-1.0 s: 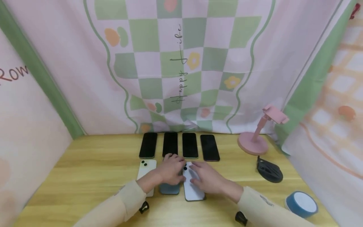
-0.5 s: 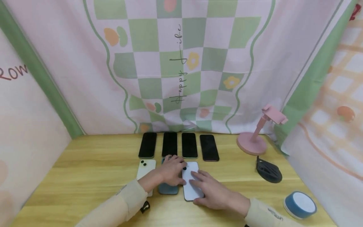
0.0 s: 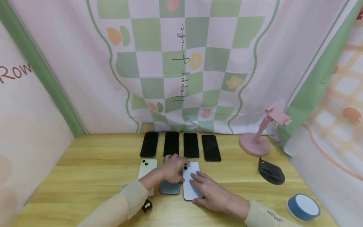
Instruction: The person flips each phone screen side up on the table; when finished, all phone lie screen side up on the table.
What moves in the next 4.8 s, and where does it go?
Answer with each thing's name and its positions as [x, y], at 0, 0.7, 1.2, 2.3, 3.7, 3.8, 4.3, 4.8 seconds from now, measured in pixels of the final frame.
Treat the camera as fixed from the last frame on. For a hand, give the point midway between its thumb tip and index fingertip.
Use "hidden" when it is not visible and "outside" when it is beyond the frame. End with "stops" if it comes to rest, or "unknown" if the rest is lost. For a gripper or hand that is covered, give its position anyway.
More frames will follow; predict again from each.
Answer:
lavender phone: [193, 181] [193, 180] [193, 180] [193, 182] [200, 180] [201, 181] [198, 181] [197, 181]
left hand: [196, 170] [195, 162] [196, 164] [199, 161] [210, 178] [209, 180] [207, 180] [206, 181]
right hand: [198, 191] [198, 189] [198, 189] [207, 176] [215, 180] [215, 179] [209, 179] [209, 180]

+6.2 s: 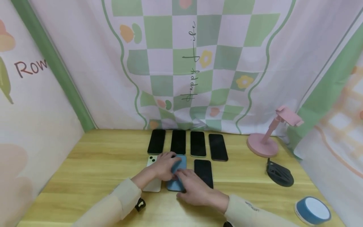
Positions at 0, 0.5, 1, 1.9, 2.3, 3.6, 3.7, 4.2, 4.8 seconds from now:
left hand: [188, 168] [185, 168] [182, 162] [181, 160] [181, 161] [194, 159] [195, 159] [197, 160] [191, 173]
right hand: [183, 184] [183, 186] [183, 184] [183, 186] [183, 186] [192, 173] [192, 173] [195, 176] [196, 176]

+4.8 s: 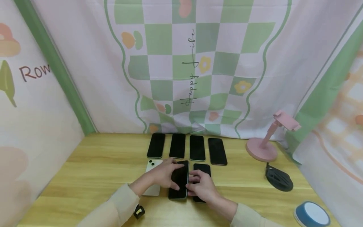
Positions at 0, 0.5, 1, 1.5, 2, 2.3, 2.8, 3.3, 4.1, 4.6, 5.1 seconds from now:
left hand: [190, 176] [188, 177] [188, 177] [187, 175] [169, 165] [162, 168] [160, 168] [156, 164] [157, 162] [154, 161] [159, 157]
right hand: [195, 179] [192, 177] [190, 178] [189, 177] [167, 183] [161, 187] [158, 188] [158, 187] [158, 187] [158, 180] [162, 175]

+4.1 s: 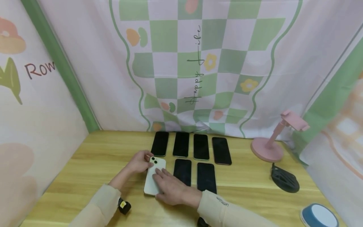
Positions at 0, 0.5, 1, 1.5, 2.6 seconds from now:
left hand: [161, 161] [158, 160] [163, 156] [175, 156] [168, 174]
right hand: [161, 186] [162, 179] [165, 174] [169, 171] [170, 176]

